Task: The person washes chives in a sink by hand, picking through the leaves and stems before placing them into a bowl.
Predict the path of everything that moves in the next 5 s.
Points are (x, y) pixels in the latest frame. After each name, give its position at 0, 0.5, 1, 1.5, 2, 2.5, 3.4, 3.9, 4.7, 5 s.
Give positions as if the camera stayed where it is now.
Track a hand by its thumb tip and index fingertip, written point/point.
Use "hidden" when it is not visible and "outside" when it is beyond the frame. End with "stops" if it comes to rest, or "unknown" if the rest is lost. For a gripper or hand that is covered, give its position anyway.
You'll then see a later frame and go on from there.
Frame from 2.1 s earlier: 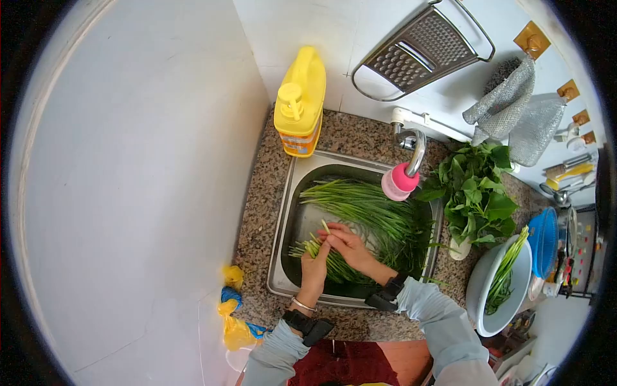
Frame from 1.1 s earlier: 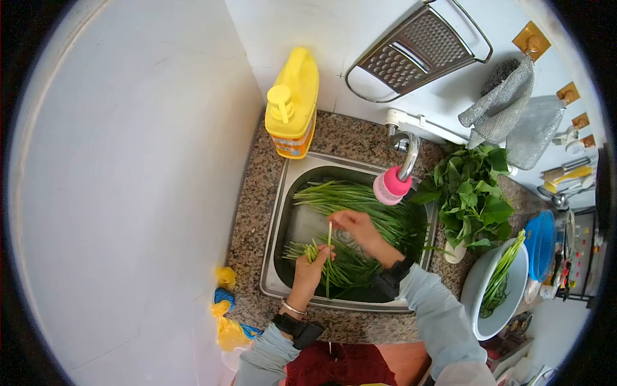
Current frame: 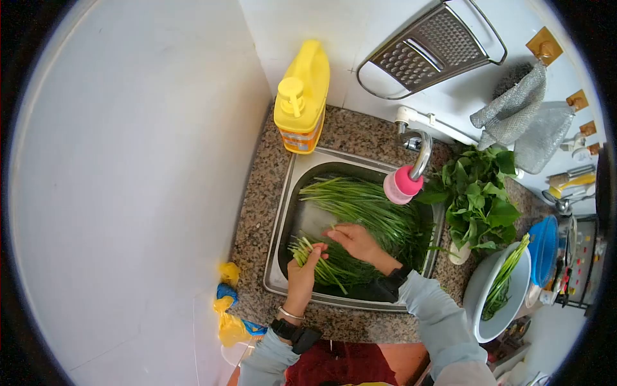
bunch of green chives: (320, 265) (327, 261) (310, 269) (322, 263) (297, 259) (324, 265) (420, 283) (413, 294) (410, 299) (408, 299)
left hand: (317, 248)/(322, 247) (329, 248)/(332, 248) (303, 255)/(307, 250) (312, 245)/(314, 242) (260, 242)/(266, 234) (298, 242)/(306, 227) (401, 299)/(412, 291) (399, 297)/(399, 290) (395, 298)/(391, 290) (387, 286)/(390, 278)
right hand: (331, 234)/(332, 237) (326, 216)/(319, 218) (340, 242)/(343, 239) (329, 252)/(326, 250) (381, 257)/(378, 253) (331, 294)/(342, 249) (413, 291)/(429, 268) (418, 296)/(424, 281) (415, 306)/(424, 288) (418, 310)/(428, 292)

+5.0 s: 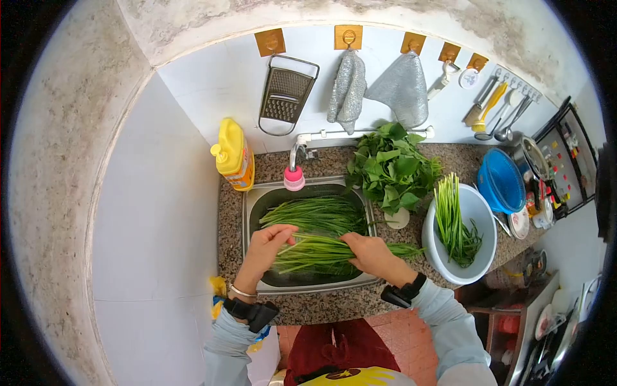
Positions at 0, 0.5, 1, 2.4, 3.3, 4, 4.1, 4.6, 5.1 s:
bunch of green chives: (333, 252) (429, 196) (461, 211) (447, 218) stops
bunch of green chives: hidden (302, 263) (302, 263) (302, 263) (302, 263) (293, 260) (294, 261) (238, 262) (254, 273)
left hand: (289, 231)/(296, 230) (258, 247)/(264, 245) (267, 259)/(272, 258) (250, 282)/(255, 278) (259, 257)/(265, 255) (273, 242)/(276, 243) (269, 242)/(272, 243) (205, 263)/(209, 258) (226, 268)/(231, 262)
right hand: (351, 261)/(344, 240) (442, 222)/(448, 200) (466, 213)/(475, 203) (292, 238)/(292, 236) (301, 236)/(303, 235) (274, 246)/(275, 248) (278, 249)/(278, 249) (325, 251)/(327, 250) (301, 250)/(305, 248)

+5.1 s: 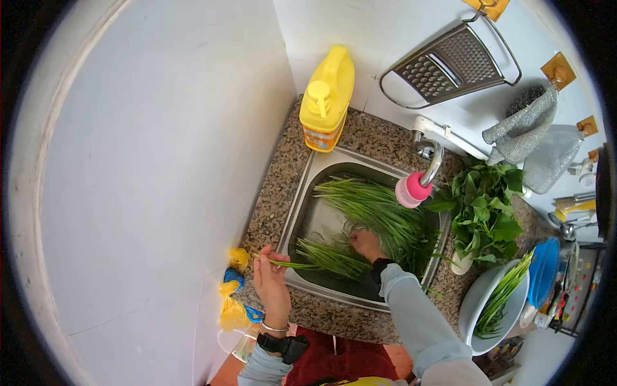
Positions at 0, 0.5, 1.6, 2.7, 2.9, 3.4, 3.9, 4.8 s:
bunch of green chives: (291, 264) (330, 255) (290, 270) (317, 263) (327, 261) (272, 263) (311, 267) (328, 251)
left hand: (261, 258)/(269, 248) (323, 237)/(323, 231) (251, 252)/(256, 240) (305, 240)/(308, 234) (321, 238)/(325, 236) (234, 256)/(247, 251) (303, 240)/(303, 233) (320, 226)/(325, 229)
right hand: (347, 240)/(351, 238) (335, 240)/(337, 236) (364, 238)/(365, 235) (337, 238)/(338, 235) (328, 245)/(328, 242) (354, 238)/(355, 235) (318, 236)/(318, 232) (328, 242)/(327, 236)

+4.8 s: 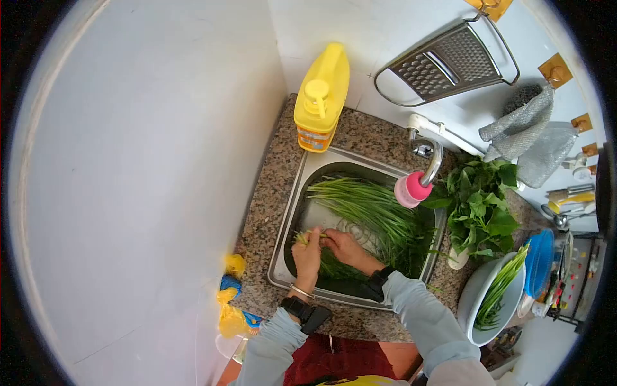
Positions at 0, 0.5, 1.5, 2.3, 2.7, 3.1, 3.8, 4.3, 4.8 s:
bunch of green chives: (325, 253) (279, 256) (323, 260) (326, 255) (283, 258) (297, 268) (316, 265) (289, 263) (299, 275)
left hand: (316, 228)/(321, 231) (239, 244)/(253, 240) (313, 234)/(318, 237) (320, 228)/(324, 227) (246, 236)/(262, 231) (268, 247)/(284, 244) (305, 237)/(309, 233) (260, 243)/(274, 242) (273, 251)/(286, 249)
right hand: (324, 243)/(323, 237) (369, 251)/(372, 248) (323, 244)/(324, 240) (330, 241)/(330, 237) (372, 258)/(370, 256) (337, 231)/(335, 227) (330, 237)/(330, 235) (362, 259)/(362, 254) (325, 237)/(328, 234)

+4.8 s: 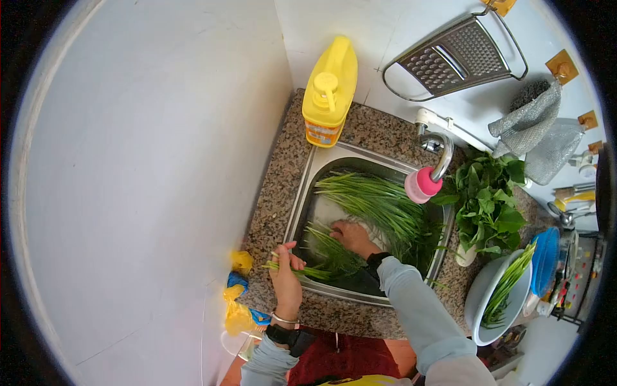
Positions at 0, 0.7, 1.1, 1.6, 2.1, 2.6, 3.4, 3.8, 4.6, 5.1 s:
bunch of green chives: (308, 272) (325, 263) (336, 259) (310, 258) (316, 270) (322, 271) (329, 263) (307, 264) (315, 270) (337, 257)
left hand: (281, 248)/(294, 245) (320, 237)/(320, 232) (335, 237)/(337, 232) (285, 233)/(294, 234) (285, 246)/(295, 242) (294, 245)/(305, 243) (312, 236)/(319, 236) (278, 250)/(288, 245) (294, 249)/(304, 247) (330, 232)/(333, 230)
right hand: (332, 233)/(336, 230) (344, 237)/(344, 235) (338, 243)/(337, 242) (369, 249)/(371, 248) (371, 234)/(371, 229) (363, 238)/(367, 235) (364, 246)/(364, 239) (382, 248)/(380, 240) (351, 236)/(351, 231) (343, 239)/(341, 234)

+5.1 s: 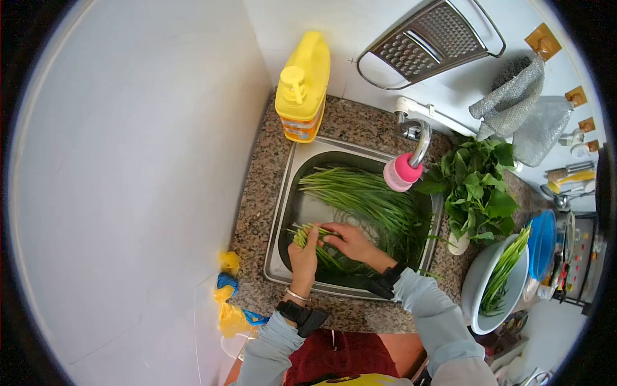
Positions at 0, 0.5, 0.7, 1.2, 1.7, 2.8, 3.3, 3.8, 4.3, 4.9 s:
bunch of green chives: (324, 252) (298, 255) (285, 260) (302, 267) (305, 265) (292, 272) (298, 267) (320, 260) (321, 260) (312, 260)
left hand: (314, 228)/(318, 226) (271, 236)/(282, 233) (252, 248)/(261, 243) (280, 248)/(288, 243) (284, 244)/(291, 240) (263, 254)/(276, 252) (284, 248)/(287, 241) (310, 238)/(313, 239) (310, 234)/(313, 234) (297, 235)/(296, 228)
right hand: (328, 233)/(327, 229) (348, 241)/(348, 239) (367, 245)/(366, 242) (314, 228)/(315, 226) (342, 229)/(345, 228) (347, 237)/(345, 231) (314, 234)/(314, 234) (330, 248)/(329, 243) (321, 241)/(321, 239) (366, 241)/(364, 235)

